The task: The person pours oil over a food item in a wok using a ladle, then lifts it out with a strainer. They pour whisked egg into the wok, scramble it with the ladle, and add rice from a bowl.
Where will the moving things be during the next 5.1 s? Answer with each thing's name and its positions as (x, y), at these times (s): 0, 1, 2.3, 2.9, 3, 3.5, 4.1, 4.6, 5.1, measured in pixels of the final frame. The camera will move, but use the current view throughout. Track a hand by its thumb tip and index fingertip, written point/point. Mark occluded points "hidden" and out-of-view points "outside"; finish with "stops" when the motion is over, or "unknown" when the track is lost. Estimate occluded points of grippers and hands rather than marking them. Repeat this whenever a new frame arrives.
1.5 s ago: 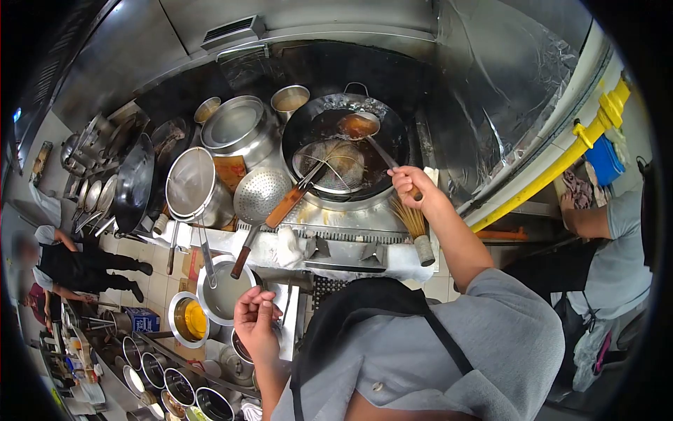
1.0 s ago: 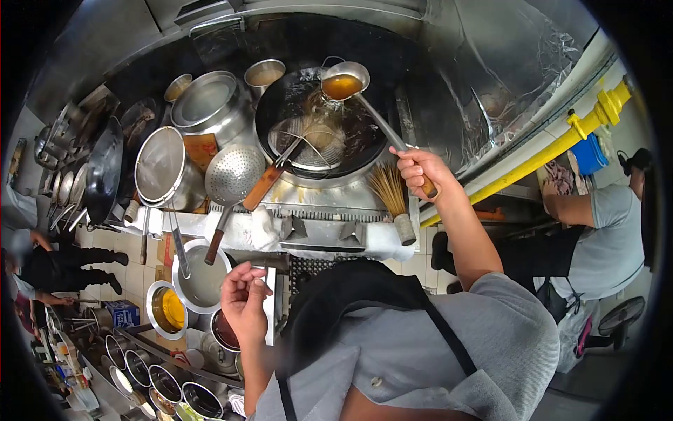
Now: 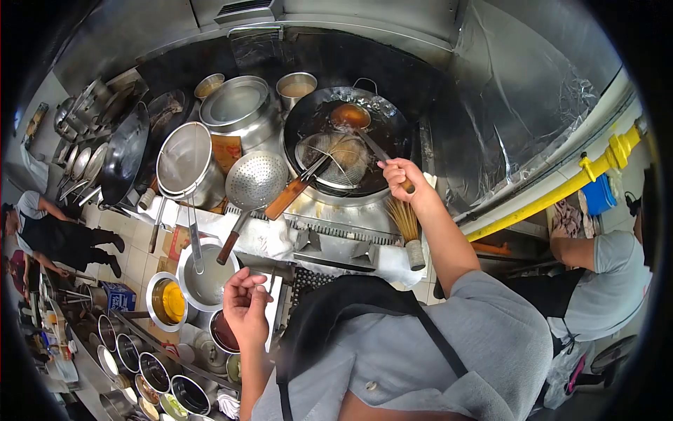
long steel ladle: (365, 136) (400, 117) (404, 119) (411, 147) (408, 149) (385, 168) (397, 136) (385, 154) (386, 126)
wire strainer with wooden handle: (326, 163) (326, 163) (326, 163) (336, 145) (340, 132) (321, 146) (325, 152) (309, 136) (339, 138)
golden fried food block: hidden hidden hidden (357, 152) (357, 152) (364, 154) (332, 143) (312, 129) (344, 132)
left hand: (260, 286)/(247, 271) (269, 273)/(259, 258) (276, 269)/(265, 253) (294, 181)/(286, 173) (297, 170)/(289, 169) (317, 182)/(319, 184) (309, 197)/(311, 199) (305, 185)/(305, 187) (327, 181)/(329, 182)
right hand: (389, 162)/(388, 165) (421, 184)/(422, 176) (434, 190)/(433, 183) (421, 209)/(420, 200) (417, 212)/(417, 205) (398, 222)/(403, 221) (408, 206)/(412, 193) (413, 194)/(414, 197) (407, 200)/(405, 188)

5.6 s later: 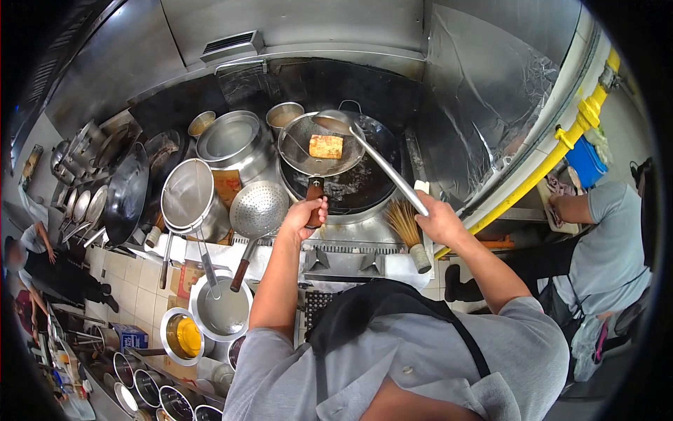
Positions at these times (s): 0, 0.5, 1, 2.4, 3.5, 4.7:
long steel ladle: (360, 139) (360, 115) (365, 138) (287, 183) (265, 173) (369, 162)
wire strainer with wooden handle: (321, 152) (316, 154) (321, 149) (183, 194) (183, 194) (181, 201)
golden fried food block: (326, 146) (322, 135) (331, 135) (267, 169) (257, 210) (257, 210)
left hand: (321, 199)/(325, 198) (318, 207)/(322, 205) (322, 205)/(324, 204) (258, 175)/(257, 170) (219, 279)/(216, 281) (192, 246)/(193, 256)
right hand: (422, 214)/(418, 189) (397, 171)/(394, 160) (416, 199)/(410, 191) (362, 256)/(346, 248) (309, 230)/(307, 211) (391, 211)/(393, 211)

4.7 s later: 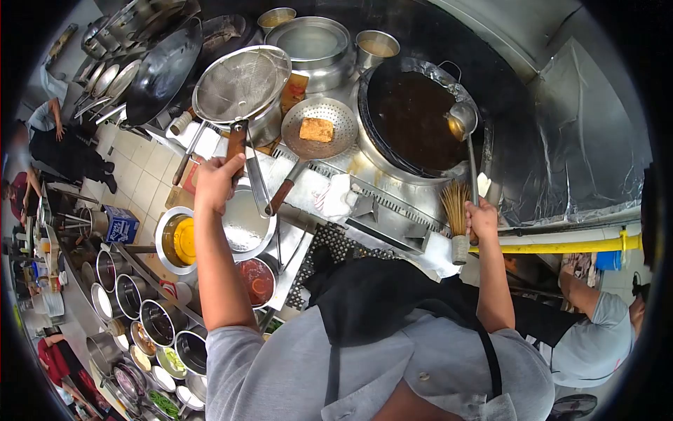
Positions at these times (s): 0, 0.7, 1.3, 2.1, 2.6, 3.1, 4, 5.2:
long steel ladle: (470, 142) (502, 131) (505, 102) (498, 115) (481, 75) (462, 62) (414, 2) outside
wire strainer with wooden handle: (242, 93) (243, 82) (239, 90) (234, 81) stops
black two-handled wok: (423, 116) (423, 116) (423, 116) (423, 116) (425, 119) (423, 121) (373, 105) (306, 112)
white cloth: (338, 196) (338, 196) (338, 196) (347, 177) (406, 165) (420, 184) (358, 199) (279, 224)
left hand: (241, 153)/(236, 165) (329, 186)/(326, 182) (240, 167)/(218, 147) (342, 158)/(355, 163) (409, 145)/(416, 156) (422, 174)/(428, 177) (361, 182)/(374, 183) (270, 199)/(286, 201)
right hand: (468, 200)/(469, 201) (499, 217)/(500, 208) (483, 203)/(489, 192) (488, 187)/(489, 184) (506, 120)/(503, 112) (504, 91)/(504, 89) (497, 32)/(484, 20) outside

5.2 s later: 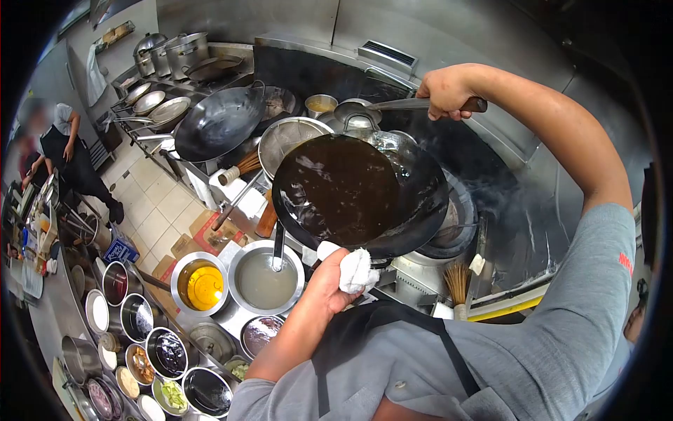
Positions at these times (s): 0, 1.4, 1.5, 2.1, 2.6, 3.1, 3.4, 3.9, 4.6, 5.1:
long steel ladle: (385, 105) (382, 109) (382, 109) (387, 108) (381, 107) (379, 103) (370, 100) (353, 97) (317, 56) (477, 113)
black two-handled wok: (360, 195) (365, 197) (366, 198) (371, 195) (373, 190) (377, 181) (379, 176) (373, 160) (358, 119) (433, 170)
white cloth: (354, 269) (352, 270) (353, 268) (359, 263) (367, 256) (375, 243) (380, 238) (374, 216) (334, 214) (427, 230)
left hand: (350, 251)/(364, 253) (349, 247)/(363, 251) (349, 246)/(363, 250) (355, 241)/(368, 245) (361, 235)/(374, 238) (367, 223)/(380, 224) (372, 219)/(386, 218) (361, 196)/(378, 196) (331, 194)/(358, 193) (424, 216)/(431, 220)
right hand: (436, 116)/(437, 112) (442, 114)/(432, 111) (442, 115)/(434, 112) (443, 113)/(443, 111) (438, 109)/(434, 107) (435, 105)/(432, 103) (433, 100)/(428, 99) (414, 89)/(409, 85) (370, 39)/(367, 34) (508, 139)/(506, 127)

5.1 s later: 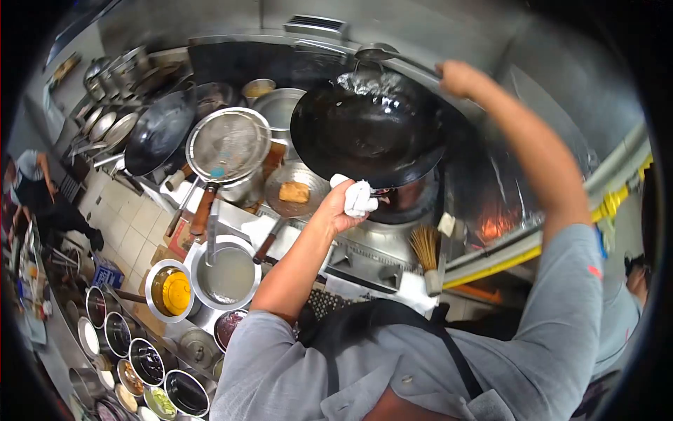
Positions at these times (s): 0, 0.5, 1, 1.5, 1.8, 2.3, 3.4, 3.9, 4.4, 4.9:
long steel ladle: (402, 59) (478, 151) (387, 163) (132, 396) (132, 329) (176, 317) (402, 183) (431, 175) outside hidden
black two-handled wok: (370, 131) (402, 177) (380, 184) stops
white cloth: (357, 197) (388, 229) (346, 297) outside outside outside (317, 257) stops
left hand: (354, 182)/(363, 185) (391, 215)/(396, 220) (348, 290)/(356, 288) outside outside outside (325, 261)/(314, 258) (328, 302)/(305, 294) outside outside
right hand: (444, 80)/(441, 68) (491, 224)/(493, 205) (430, 262)/(426, 238) (236, 401)/(218, 394) (197, 351)/(189, 335) (214, 334)/(212, 326) (449, 236)/(436, 225) (446, 229)/(444, 223) outside outside

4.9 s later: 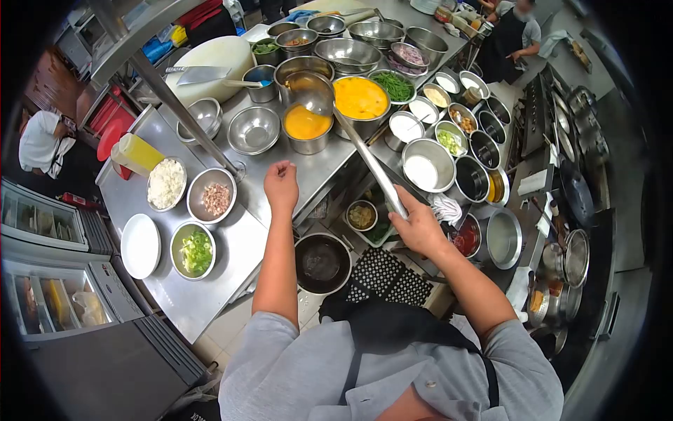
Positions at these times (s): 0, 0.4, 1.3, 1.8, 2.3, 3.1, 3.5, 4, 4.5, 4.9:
long steel ladle: (340, 119) (330, 132) (322, 147) (330, 146) (323, 160) (334, 162) (348, 170) (385, 194) (381, 190) (374, 181)
small steel pot of whisked egg: (308, 126) (308, 126) (301, 138) (301, 145) stops
left hand: (292, 163)/(289, 162) (287, 139)/(287, 140) (279, 133)/(275, 139) (283, 149)/(283, 156) (285, 156)/(284, 164) (288, 160)/(290, 164) (287, 159)/(289, 164) (285, 159)/(279, 160) (324, 153)/(324, 143) (298, 111)/(295, 106)
right hand: (395, 215)/(399, 186) (382, 221)/(380, 201) (376, 230)/(369, 216) (382, 247)/(385, 219) (385, 246)/(379, 238) (416, 242)/(395, 235) (426, 253)/(405, 246) (461, 293)/(439, 281) (459, 292)/(438, 279) (444, 276)/(427, 263)

